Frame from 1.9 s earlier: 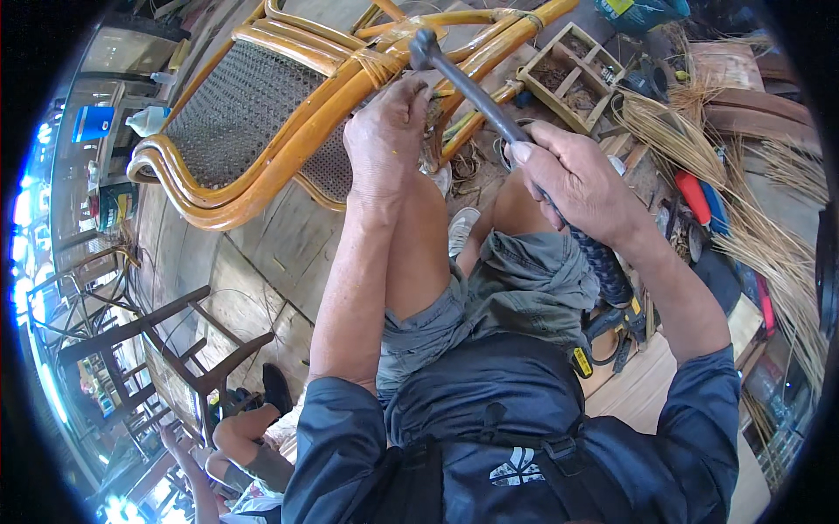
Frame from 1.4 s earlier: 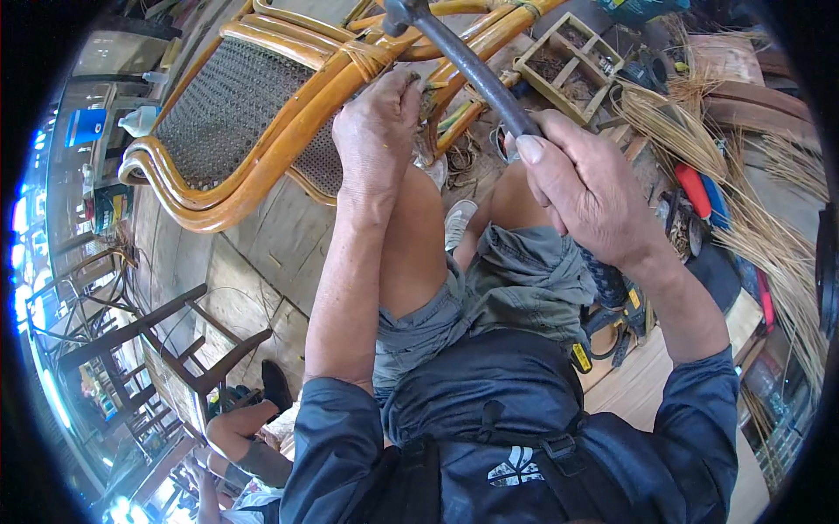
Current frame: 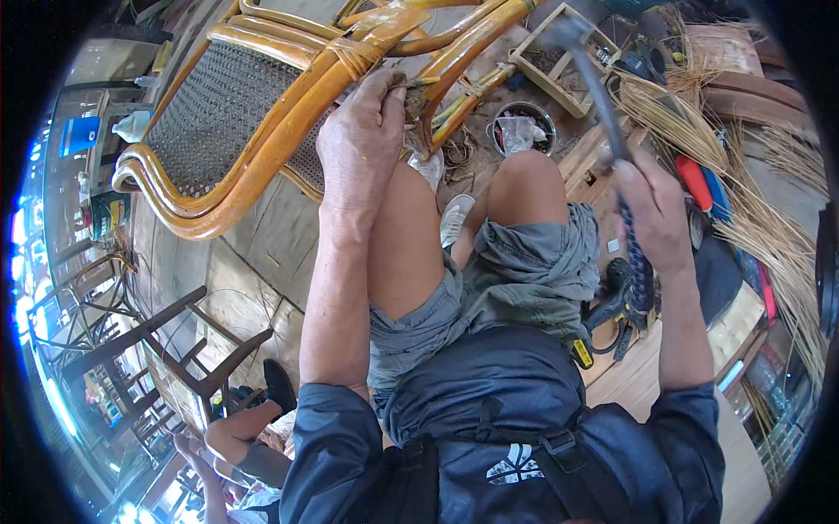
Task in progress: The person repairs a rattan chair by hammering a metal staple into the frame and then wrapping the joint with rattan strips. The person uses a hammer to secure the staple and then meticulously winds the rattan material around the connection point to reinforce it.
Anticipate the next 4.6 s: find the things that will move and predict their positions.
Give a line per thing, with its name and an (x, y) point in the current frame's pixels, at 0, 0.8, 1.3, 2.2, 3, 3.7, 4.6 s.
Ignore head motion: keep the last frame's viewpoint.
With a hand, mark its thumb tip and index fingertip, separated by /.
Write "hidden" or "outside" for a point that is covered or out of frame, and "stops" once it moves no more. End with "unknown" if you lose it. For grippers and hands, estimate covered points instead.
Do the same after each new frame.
claw hammer with dark wrapped handle: (617, 151) (658, 278) (664, 247) stops
orange rattan chair with woven cane panels: (308, 92) (317, 81) (361, 74) (279, 75) (267, 72) (249, 54) (260, 55)
thin glue applicator stick: hidden (635, 179) (635, 179) (622, 174) (642, 170) (245, 16) (242, 28)
small pointed dark repair piece: (412, 83) (395, 79) (280, 63) (100, 61) hidden hidden hidden
left hand: (402, 89)/(397, 76) (385, 89)/(378, 76) (284, 78)/(263, 76) (115, 52)/(111, 61) (100, 52)/(96, 57) (110, 44)/(104, 54) (109, 45)/(104, 52)
right hand: (623, 165)/(603, 170) (649, 301)/(655, 303) (651, 246)/(655, 238) (625, 177)/(623, 175) (654, 196)/(648, 190) (289, 21)/(281, 19) (291, 43)/(286, 30)

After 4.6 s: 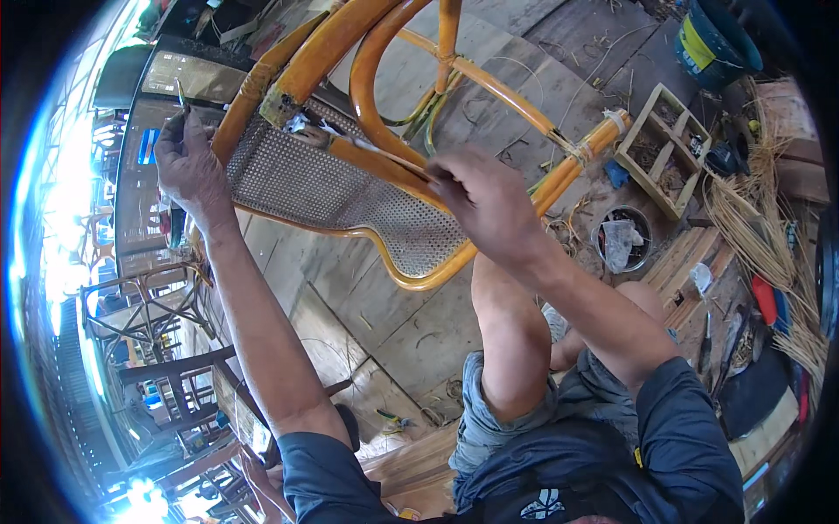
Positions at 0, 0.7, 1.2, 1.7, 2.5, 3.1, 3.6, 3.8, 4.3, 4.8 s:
orange rattan chair with woven cane panels: (387, 160) (375, 171) (368, 170) (383, 177) (372, 161) (376, 163) (377, 161) (369, 165) (375, 164) (379, 165)
thin glue applicator stick: (380, 151) (711, 289) (699, 295) (705, 303) (379, 147) (377, 149) (367, 146) (366, 151) (361, 134) (366, 144)
left hand: (193, 113)/(187, 116) (181, 134)/(170, 129) (186, 132)/(170, 127) (204, 134)/(181, 128) (191, 124)/(184, 124) stops
right hand: (439, 181)/(434, 165) (713, 308)/(716, 299) (703, 307)/(700, 297) (711, 320)/(711, 306) (435, 177)/(429, 160) (432, 181)/(426, 161) (418, 181)/(413, 161) (418, 183)/(414, 162) (409, 163)/(407, 145) (418, 175)/(416, 156)

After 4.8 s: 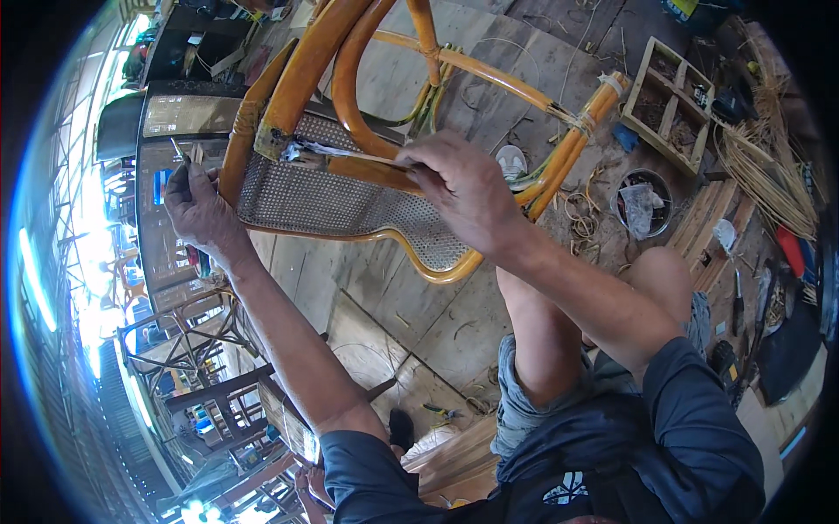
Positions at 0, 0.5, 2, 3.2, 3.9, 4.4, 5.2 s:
orange rattan chair with woven cane panels: (380, 168) (401, 172) (411, 175) (376, 166) stops
thin glue applicator stick: (357, 155) (474, 161) (736, 265) (341, 153) (349, 151) (350, 155) (372, 164)
right hand: (413, 174)/(407, 157) (512, 190)/(506, 170) (737, 269)/(734, 261) (407, 158)/(397, 140) (406, 163)/(401, 147) (412, 162)/(403, 147) (432, 183)/(427, 165)

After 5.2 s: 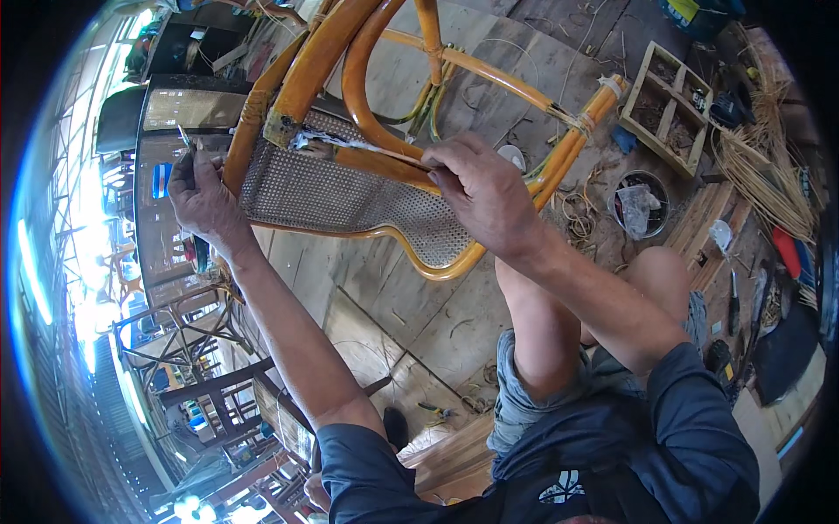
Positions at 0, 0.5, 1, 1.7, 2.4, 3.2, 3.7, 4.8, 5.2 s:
orange rattan chair with woven cane panels: (383, 161) (381, 163) (380, 157) (395, 169) (417, 170) (381, 186) (374, 195) (346, 173) (355, 168)
thin glue applicator stick: (380, 151) (367, 151) (368, 147) (543, 145) (676, 208) (739, 256) stops
small pointed dark repair piece: (186, 139) (185, 142) (187, 139) hidden hidden (331, 129) (323, 132) (314, 144) (318, 136)
left hand: (198, 154)/(192, 155) (199, 154)/(194, 154) (199, 152)/(195, 154) (216, 172)/(196, 162) (322, 159)/(319, 136) (306, 128)/(319, 108) (286, 129)/(305, 99) (488, 377)/(484, 376) (355, 229)/(353, 220)
right hand: (435, 175)/(430, 158) (429, 181)/(423, 162) (418, 166)/(415, 148) (582, 187)/(587, 169) (690, 219)/(695, 201) (351, 138)/(354, 130) (344, 141)/(350, 132) (338, 150)/(346, 142) (338, 145)/(350, 138)

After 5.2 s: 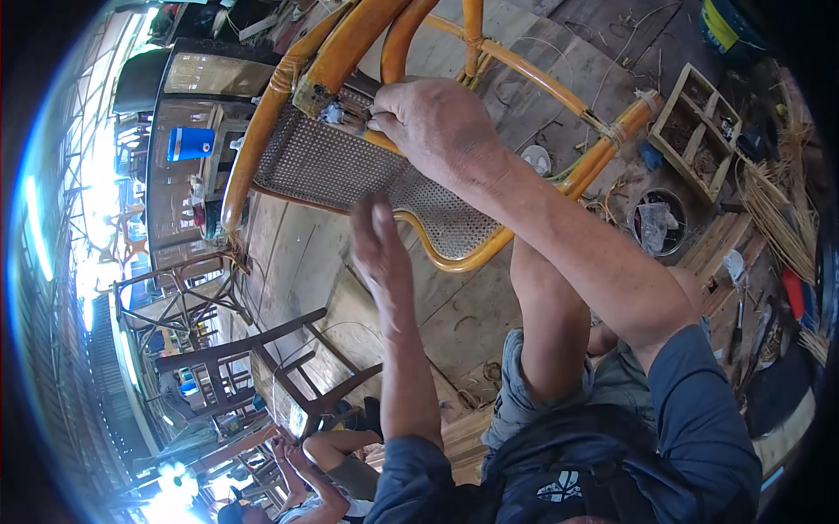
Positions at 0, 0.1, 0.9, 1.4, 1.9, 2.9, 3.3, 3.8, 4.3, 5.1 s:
claw hammer with dark wrapped handle: (750, 371) (750, 371) (750, 371) (750, 371) (750, 371) (750, 371) (750, 371) (734, 427) (486, 195) (430, 198)
orange rattan chair with woven cane panels: (391, 149) (387, 152) (412, 147) (415, 145) (417, 145) (410, 145) (433, 160) (432, 158) (428, 150) (417, 152)
small pointed dark repair piece: (355, 111) (350, 117) (337, 118) (339, 117) (346, 126) hidden hidden (325, 118) (338, 113) (334, 115)
left hand: (380, 212)/(377, 202) (353, 163)/(352, 156) (341, 110)/(354, 125) (342, 113)/(354, 126) (366, 116)/(372, 139) (321, 134)/(322, 125) (350, 113)/(350, 130) (362, 114)/(360, 135) (364, 111)/(369, 139) (364, 113)/(371, 145)
right hand: (376, 123)/(389, 117) (374, 123)/(389, 118) (433, 117)/(426, 107) (405, 158)/(381, 125) (402, 161)/(389, 142) (716, 351)/(719, 337) (730, 402)/(737, 397) (750, 415)/(756, 410) (512, 248)/(502, 272) (433, 243)/(434, 254)

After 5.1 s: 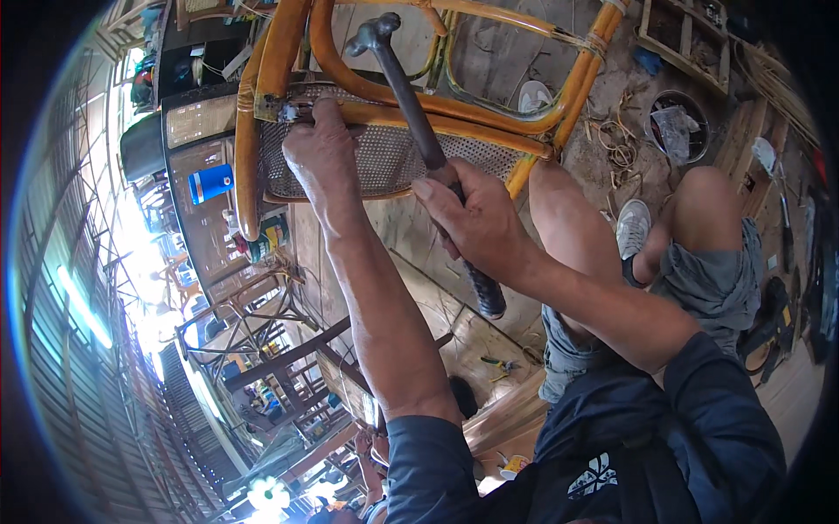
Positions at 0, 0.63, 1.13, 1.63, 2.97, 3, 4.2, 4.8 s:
claw hammer with dark wrapped handle: (434, 157) (398, 171) (418, 170) (410, 171) (432, 183) (433, 184) (426, 189) (410, 184)
left hand: (326, 99)/(347, 124) (329, 92)/(348, 119) (327, 92)/(350, 117) (331, 95)/(346, 120) (344, 96)/(352, 116) (346, 96)/(350, 114) (330, 102)/(341, 116) (324, 103)/(340, 123)
right hand: (415, 190)/(427, 202) (393, 192)/(406, 196) (401, 200)/(413, 207) (400, 193)/(415, 199) (420, 201)/(435, 213) (423, 202)/(437, 215) (429, 203)/(439, 202) (411, 180)/(419, 175)

